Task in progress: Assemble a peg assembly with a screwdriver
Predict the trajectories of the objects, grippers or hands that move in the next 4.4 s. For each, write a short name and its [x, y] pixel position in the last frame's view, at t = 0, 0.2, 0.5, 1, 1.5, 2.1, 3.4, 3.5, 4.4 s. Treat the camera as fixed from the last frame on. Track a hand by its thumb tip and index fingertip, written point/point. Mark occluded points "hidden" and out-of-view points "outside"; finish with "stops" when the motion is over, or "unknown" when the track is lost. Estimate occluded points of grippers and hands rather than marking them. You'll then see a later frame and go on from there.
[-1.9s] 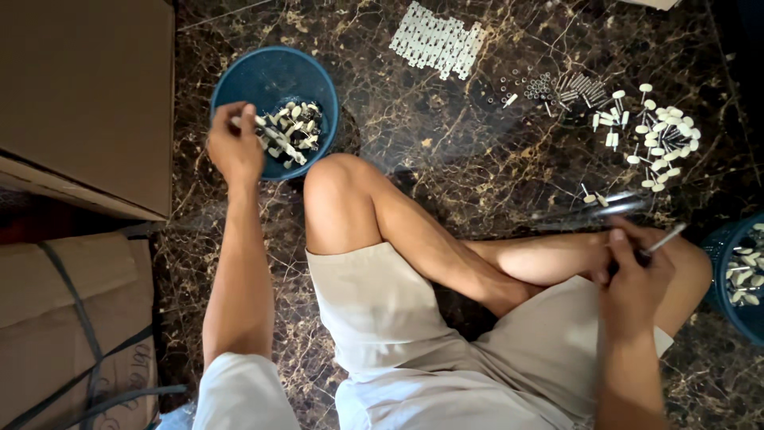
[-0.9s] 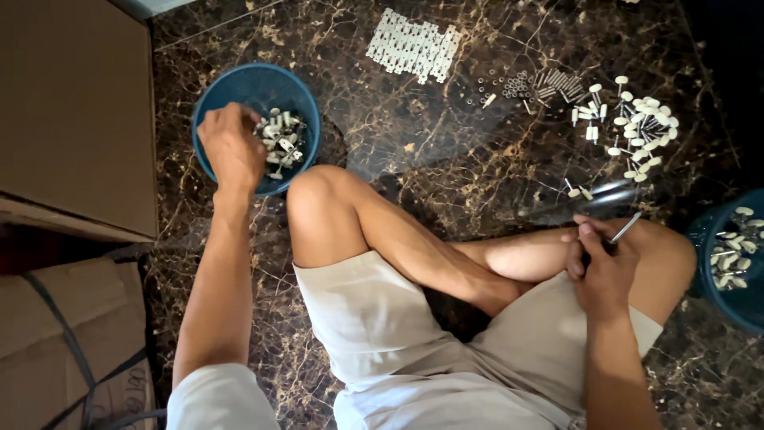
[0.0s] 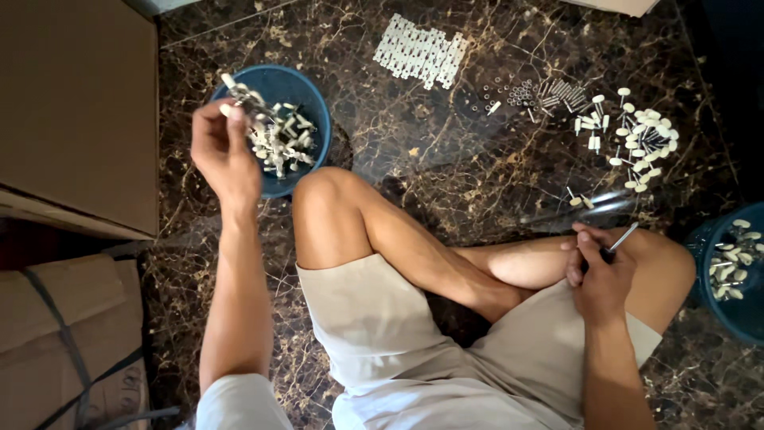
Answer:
black-handled screwdriver: [612, 248] [598, 256] [640, 341] [663, 355] [713, 346] [660, 330] [592, 278] [591, 287] [575, 278]
three-peg guitar tuner assembly: [248, 102] [373, 160] [506, 264] [526, 270] [513, 287] [523, 306] [490, 274] [491, 275] [488, 266]
left hand: [234, 109]/[234, 104] [350, 170]/[348, 168] [463, 265]/[461, 256] [486, 269]/[489, 256] [483, 259]/[490, 259] [504, 281]/[509, 283] [498, 233]/[525, 226] [498, 235]/[525, 226] [494, 228]/[509, 202]
right hand: [583, 232]/[576, 225] [564, 243]/[555, 229] [563, 295]/[572, 261] [571, 297]/[588, 273] [628, 290]/[640, 265] [551, 287]/[548, 273] [522, 255]/[513, 256] [524, 255]/[513, 258] [502, 278]/[503, 264]

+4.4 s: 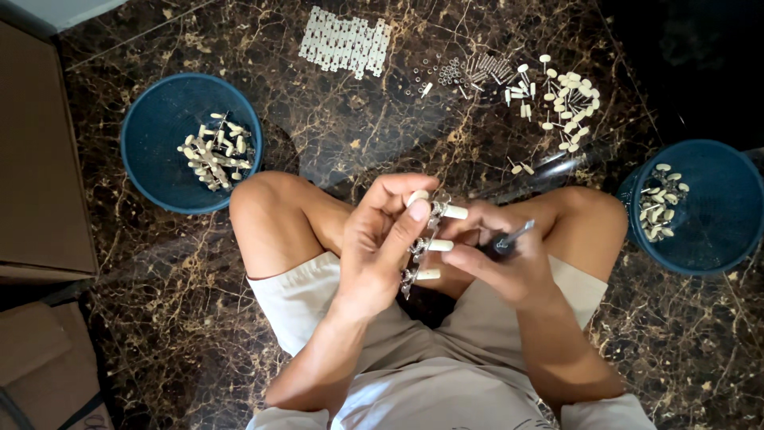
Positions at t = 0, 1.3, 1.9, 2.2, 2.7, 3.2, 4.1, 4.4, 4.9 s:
black-handled screwdriver: [507, 241] [495, 266] [493, 259] [498, 243] [504, 243] [515, 255] [506, 242] [501, 242] [516, 221]
three-peg guitar tuner assembly: [424, 244] [414, 235] [415, 231] [433, 227] [431, 227] [425, 238] [434, 232] [437, 232] [344, 178]
left hand: [420, 205]/[432, 178] [397, 188]/[421, 173] [393, 186]/[411, 167] [403, 196]/[407, 171] [399, 194]/[405, 172] [392, 199]/[413, 175] [405, 201]/[411, 173] [411, 206]/[404, 181] [311, 153]/[312, 138]
right hand: [441, 253]/[442, 239] [429, 278]/[434, 255] [430, 264]/[433, 249] [442, 248]/[440, 236] [443, 249]/[442, 236] [442, 261]/[448, 244] [446, 253]/[447, 239] [448, 256]/[446, 245] [476, 219]/[460, 214]

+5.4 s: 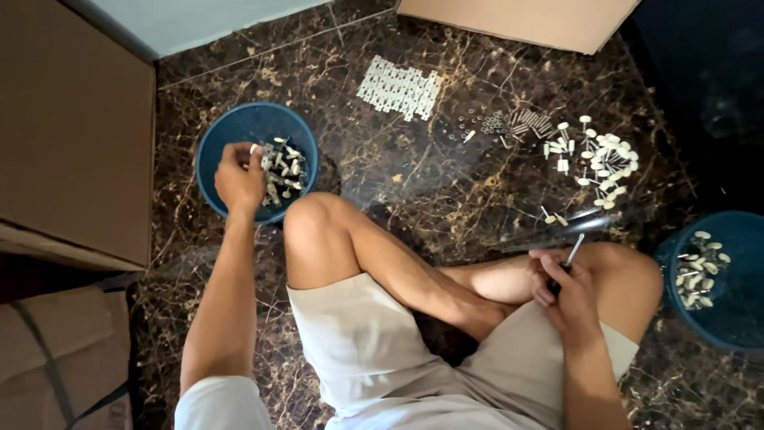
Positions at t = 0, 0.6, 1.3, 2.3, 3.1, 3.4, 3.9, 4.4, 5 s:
black-handled screwdriver: [566, 265] [554, 256] [563, 272] [531, 208] [491, 204] [466, 219] stops
metal tuner base plate: hidden hidden hidden hidden hidden [473, 77] [471, 76] [452, 161] [460, 151]
left hand: [255, 148]/[250, 149] [314, 164]/[316, 160] [409, 250]/[417, 238] [428, 145]/[425, 146] [464, 90]/[459, 89] [471, 92]/[464, 87] [470, 83]/[460, 86] [458, 154]/[461, 156] [463, 142]/[469, 143]
right hand: [546, 255]/[533, 252] [533, 244]/[528, 232] [544, 257]/[538, 247] [526, 202]/[525, 200] [498, 200]/[501, 194] [497, 195]/[497, 197] [493, 187]/[492, 191] [638, 162]/[633, 156] [615, 172]/[618, 164]

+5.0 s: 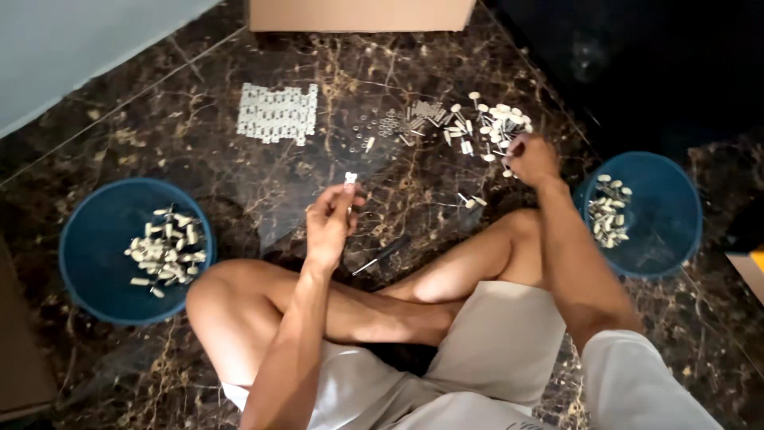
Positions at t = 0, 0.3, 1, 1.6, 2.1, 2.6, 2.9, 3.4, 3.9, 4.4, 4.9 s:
metal tuner base plate: [350, 197] [349, 198] [438, 343] [431, 352] [440, 366] [450, 383] [448, 376] [424, 332] [356, 337] [340, 343] [358, 315]
tuning key with cream knob: hidden [511, 147] [459, 348] [457, 365] [460, 365] [471, 390] [465, 377] [445, 322] [371, 330] [356, 335] [372, 308]
white roller post: [369, 143] [369, 143] [369, 143] [369, 143] [369, 143] [369, 143] [369, 143] [369, 143] [369, 143] [371, 141] [390, 243]
left hand: [349, 188]/[356, 186] [347, 191]/[355, 182] [425, 355]/[436, 322] [422, 356]/[431, 327] [433, 375]/[447, 345] [444, 404]/[441, 355] [441, 400]/[442, 355] [415, 348]/[427, 318] [353, 341]/[363, 337] [337, 342]/[351, 343] [353, 321]/[357, 317]
right hand: [508, 158]/[509, 148] [515, 149]/[513, 141] [451, 355]/[458, 344] [440, 358]/[458, 331] [444, 390]/[445, 332] [457, 400]/[450, 348] [455, 381]/[446, 341] [472, 351]/[482, 310] [447, 180]/[445, 173] [381, 157]/[366, 146] [396, 246]/[389, 240]

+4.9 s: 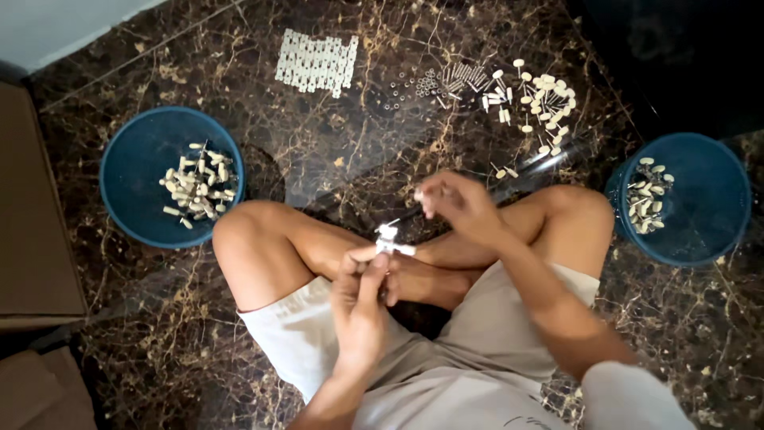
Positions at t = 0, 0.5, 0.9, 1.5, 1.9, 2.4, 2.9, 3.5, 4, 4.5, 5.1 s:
metal tuner base plate: [384, 253] [440, 270] [438, 275] [430, 277] [424, 270] [421, 257] [407, 221] [384, 189] stops
tuning key with cream knob: [399, 248] [462, 268] [461, 271] [450, 272] [444, 265] [438, 249] [423, 217] [397, 181] stops
white roller post: [419, 196] [462, 281] [454, 312] hidden hidden hidden hidden hidden hidden hidden hidden
left hand: [379, 258]/[383, 255] [439, 276]/[430, 285] [435, 280]/[424, 290] [425, 282]/[418, 293] [418, 270]/[414, 276] [415, 252]/[411, 260] [405, 218]/[398, 223] [382, 185]/[382, 190] stops
right hand: [425, 198]/[419, 193] [444, 294]/[437, 244] [445, 268]/[433, 265] [437, 257]/[431, 256] [428, 286]/[432, 246] [426, 258]/[431, 238] [428, 222]/[422, 199] [397, 108]/[396, 106] [431, 164]/[434, 156] [439, 172]/[443, 161] [441, 165]/[441, 158]

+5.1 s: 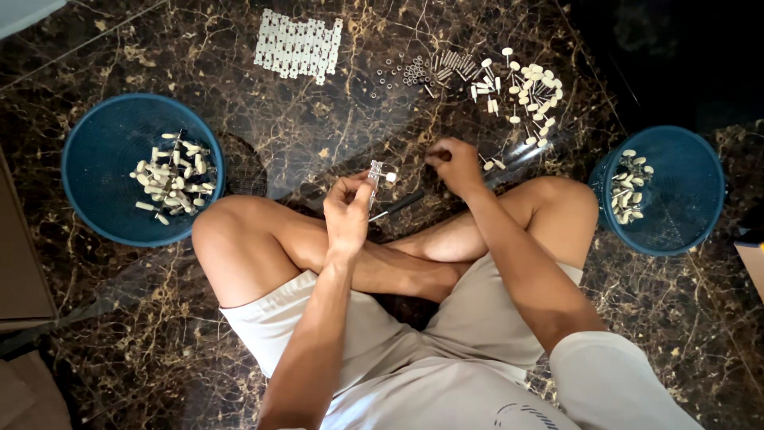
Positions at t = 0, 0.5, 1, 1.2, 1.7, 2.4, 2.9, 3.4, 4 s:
metal tuner base plate: [371, 186] [373, 187] [370, 207] [395, 226] [428, 265] [432, 273] [433, 273] [403, 282] [400, 282]
tuning key with cream knob: [386, 176] [387, 176] [382, 183] [411, 200] [448, 236] [449, 240] [452, 244] [420, 256] [417, 255]
small metal gear: hidden hidden hidden [421, 227] [437, 249] [435, 252] [435, 251] [403, 262] [401, 261]
left hand: [370, 182]/[370, 186] [372, 182]/[371, 186] [367, 193]/[367, 204] [388, 215]/[386, 229] [420, 259]/[419, 262] [423, 260]/[420, 267] [425, 260]/[419, 272] [400, 272]/[389, 284] [395, 271]/[387, 287]
right hand: [428, 155]/[428, 148] [428, 159]/[430, 149] [430, 165]/[430, 155] [423, 228]/[426, 220] [448, 252]/[441, 248] [449, 255]/[441, 259] [455, 266]/[442, 264] [473, 171]/[472, 168] [431, 160]/[433, 158]

